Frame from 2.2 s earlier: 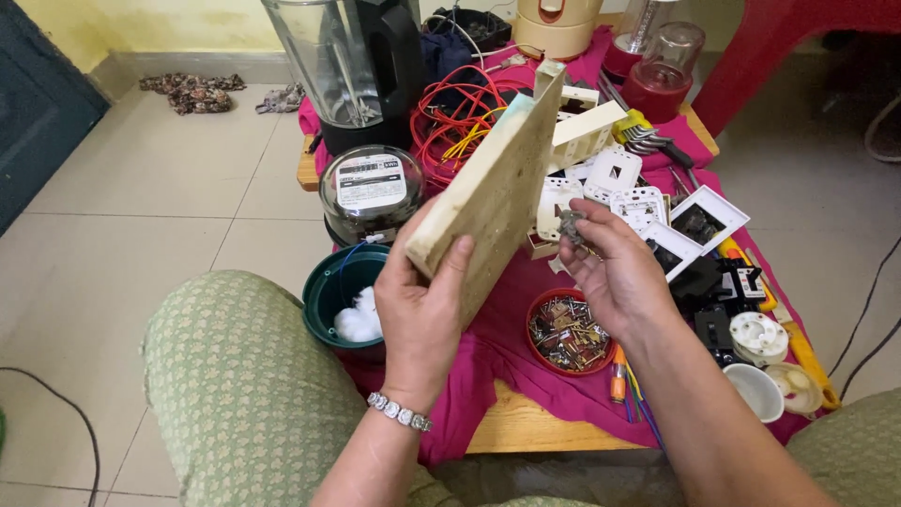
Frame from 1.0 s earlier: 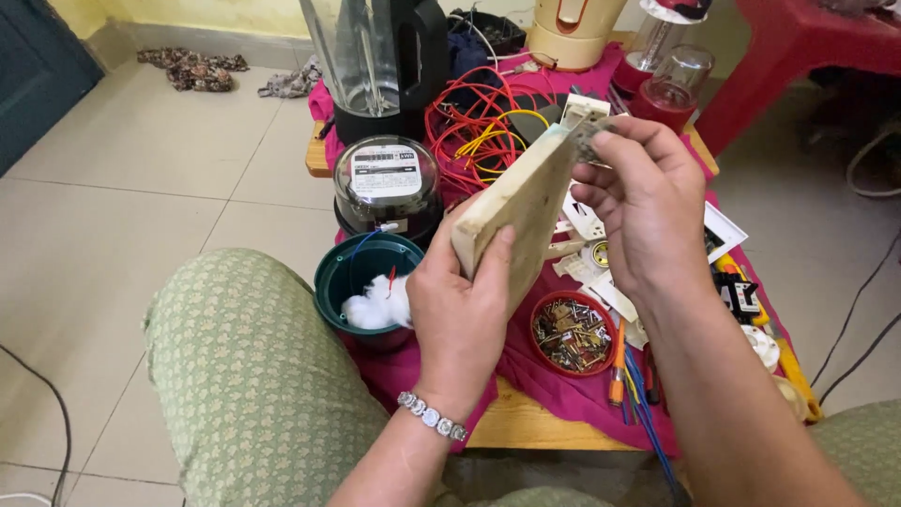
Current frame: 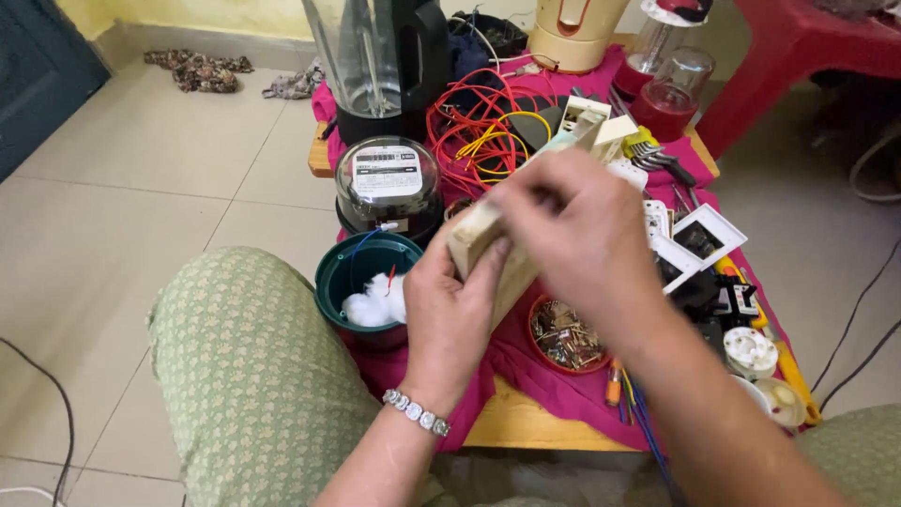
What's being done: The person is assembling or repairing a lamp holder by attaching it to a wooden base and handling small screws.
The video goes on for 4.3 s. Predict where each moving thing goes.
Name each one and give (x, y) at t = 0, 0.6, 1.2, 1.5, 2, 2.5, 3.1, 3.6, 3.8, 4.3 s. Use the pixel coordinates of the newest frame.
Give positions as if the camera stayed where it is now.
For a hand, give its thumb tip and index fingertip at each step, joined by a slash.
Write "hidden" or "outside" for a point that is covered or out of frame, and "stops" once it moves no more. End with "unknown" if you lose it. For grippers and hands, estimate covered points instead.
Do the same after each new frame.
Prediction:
cream perforated plastic board: (504, 239) (558, 166) (567, 163) (477, 262) (473, 262) (484, 258) (501, 256) (500, 257) (566, 165) (559, 173)
left hand: (500, 253)/(487, 210) (496, 265)/(496, 227) (496, 257)/(495, 226) (502, 271)/(493, 276) (500, 270)/(489, 277) (499, 258)/(493, 253) (502, 261)/(496, 238) (506, 261)/(499, 235) (489, 270)/(491, 253) (491, 266)/(491, 235)
right hand: (504, 198)/(511, 201) (477, 241)/(483, 251) (475, 233)/(478, 237) (454, 227)/(460, 233) (457, 230)/(460, 233) (463, 220)/(460, 225) (472, 206)/(466, 203) (480, 208)/(473, 205) (465, 258)/(460, 249) (467, 253)/(456, 249)

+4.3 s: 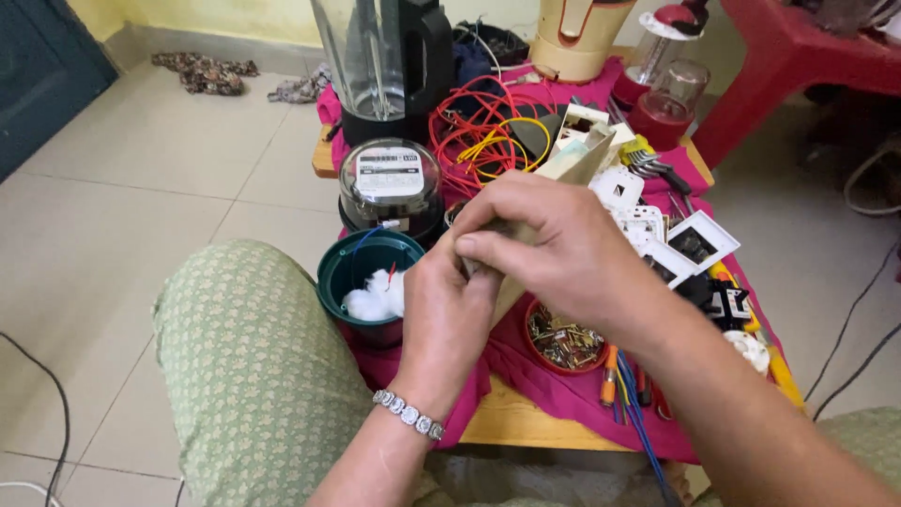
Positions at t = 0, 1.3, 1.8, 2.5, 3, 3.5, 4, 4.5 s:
cream perforated plastic board: (563, 172) (529, 240) (539, 237) (571, 212) (565, 208) (578, 206) (585, 204) (577, 203)
small dirty grey cleaning wad: hidden (529, 201) (553, 189) (583, 183) (589, 179) (596, 175) (602, 172) (589, 181)
left hand: (496, 261)/(495, 231) (521, 272)/(513, 232) (519, 273)/(508, 234) (571, 245)/(551, 198) (561, 236)/(553, 224) (567, 242)/(556, 224) (566, 249)/(553, 235) (565, 244)/(553, 225)
right hand: (474, 246)/(463, 242) (537, 201)/(545, 200) (561, 184)/(567, 184) (595, 185)/(605, 172) (574, 187)/(575, 174) (600, 180)/(607, 178) (612, 177)/(616, 178) (592, 197)/(594, 202)

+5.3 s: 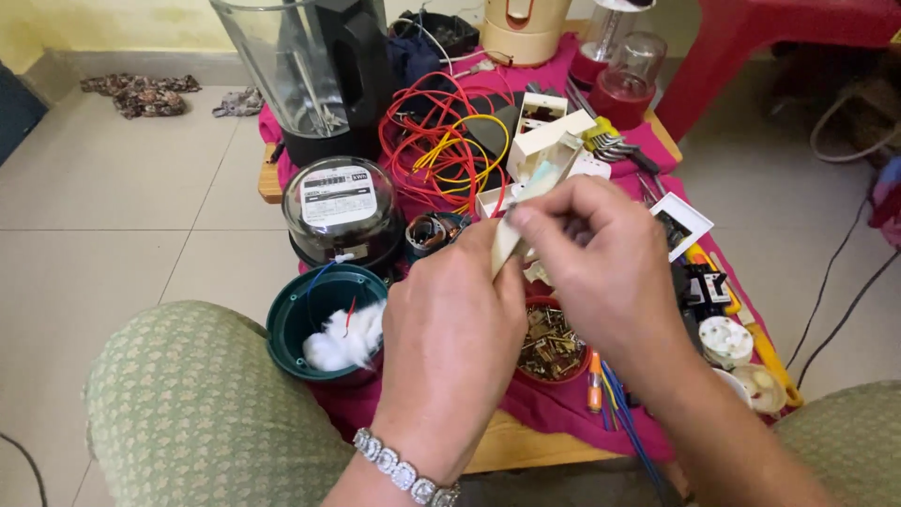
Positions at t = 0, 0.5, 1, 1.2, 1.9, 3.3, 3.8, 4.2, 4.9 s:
cream perforated plastic board: (527, 206) (527, 228) (541, 227) (521, 231) (512, 224) (523, 220) (515, 220) (501, 215) (497, 212)
small dirty grey cleaning wad: (512, 215) hidden hidden hidden hidden (555, 150) (553, 139) (552, 129) (571, 137)
left hand: (507, 266)/(494, 256) (515, 278)/(504, 253) (523, 285)/(506, 259) (518, 279)/(506, 255) (499, 267)/(486, 243) (494, 277)/(486, 256) (491, 273)/(474, 247) (473, 262)/(459, 222) (467, 258)/(455, 226)
right hand: (525, 223)/(525, 229) (544, 203)/(550, 209) (568, 181)/(572, 188) (537, 221)/(537, 227) (534, 200)/(533, 203) (557, 132)/(549, 140) (553, 145)/(548, 141) (559, 111)/(557, 117) (549, 122)/(545, 121)

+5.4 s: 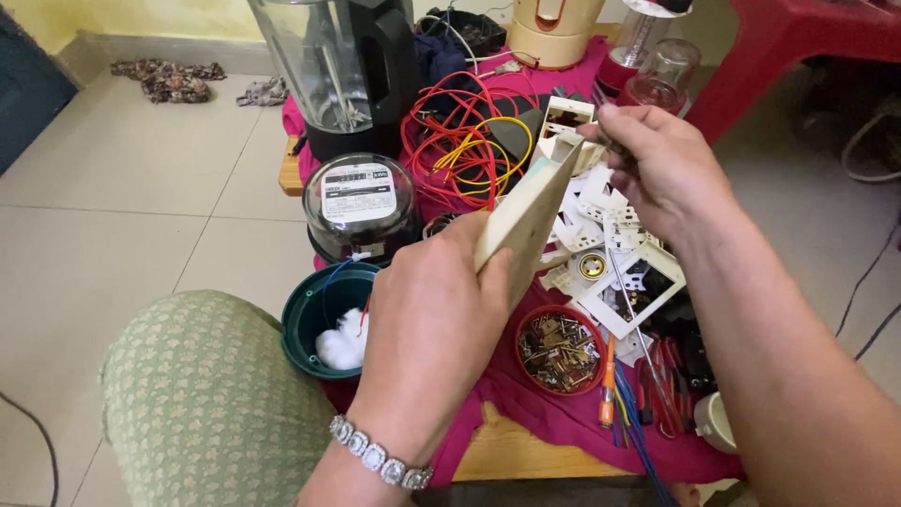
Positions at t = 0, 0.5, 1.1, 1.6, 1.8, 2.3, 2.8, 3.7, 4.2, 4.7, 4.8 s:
cream perforated plastic board: (529, 223) (530, 223) (526, 222) (523, 218) (516, 215) (513, 220) (520, 225) (512, 215) (507, 220) (513, 224) (514, 224)
small dirty grey cleaning wad: (614, 144) (574, 134) hidden hidden hidden hidden hidden hidden hidden (569, 148) (566, 153)
left hand: (497, 262)/(481, 231) (498, 267)/(485, 237) (497, 266)/(481, 234) (497, 266)/(482, 246) (489, 258)/(473, 229) (489, 262)/(475, 246) stops
right hand: (611, 112)/(605, 119) (589, 135)/(570, 124) (561, 124)/(557, 132) (554, 121)/(550, 126) (565, 119)/(557, 113) (556, 132)/(550, 126) (569, 128)/(559, 124) (543, 124)/(538, 114) (541, 128)/(524, 122) (561, 117)/(542, 121) (558, 129)/(532, 119)

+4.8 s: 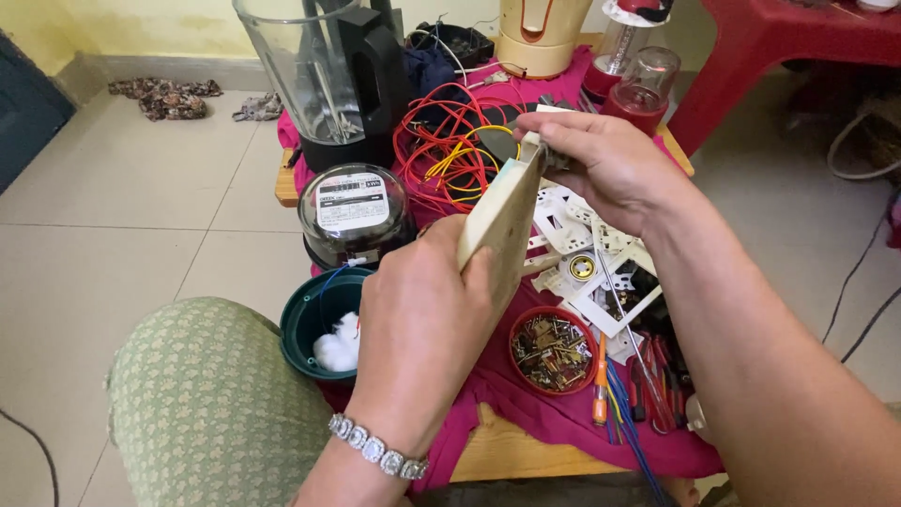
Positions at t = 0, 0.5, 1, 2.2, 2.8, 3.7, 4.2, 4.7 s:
cream perforated plastic board: (504, 223) (503, 227) (497, 229) (516, 225) (513, 228) (448, 256) (535, 255) (567, 278)
small dirty grey cleaning wad: (555, 155) (568, 138) hidden (583, 138) (563, 143) (567, 118) (553, 151) hidden
left hand: (478, 261)/(467, 243) (477, 263)/(468, 242) (473, 272)/(461, 249) (490, 273)/(480, 248) (484, 273)/(474, 251) (370, 266)/(366, 226) (424, 279)/(426, 245) (463, 291)/(458, 260)
right hand: (546, 132)/(521, 124) (581, 115)/(576, 117) (537, 140)/(518, 133) (592, 116)/(575, 126) (558, 120)/(549, 131) (586, 91)/(577, 90) (569, 148)/(556, 132) (544, 168)/(552, 161)

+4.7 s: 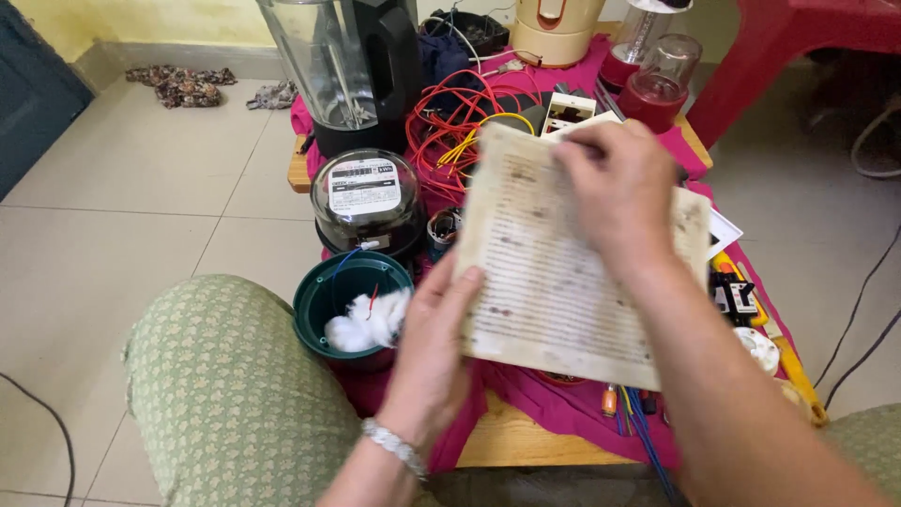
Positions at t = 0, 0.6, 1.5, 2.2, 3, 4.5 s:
cream perforated plastic board: (577, 259) (591, 262) (537, 212) (553, 195) (513, 171) (537, 196)
small dirty grey cleaning wad: hidden hidden (534, 232) (518, 247) (599, 218) (616, 212)
left hand: (473, 272)/(468, 241) (475, 258)/(480, 237) (403, 230)/(423, 220) (423, 228)/(448, 213) (394, 205)/(417, 188) (417, 219)/(426, 209)
right hand: (556, 149)/(564, 142) (527, 142)/(530, 134) (542, 242)/(537, 232) (523, 269)/(533, 220) (595, 225)/(593, 210) (602, 219)/(608, 202)

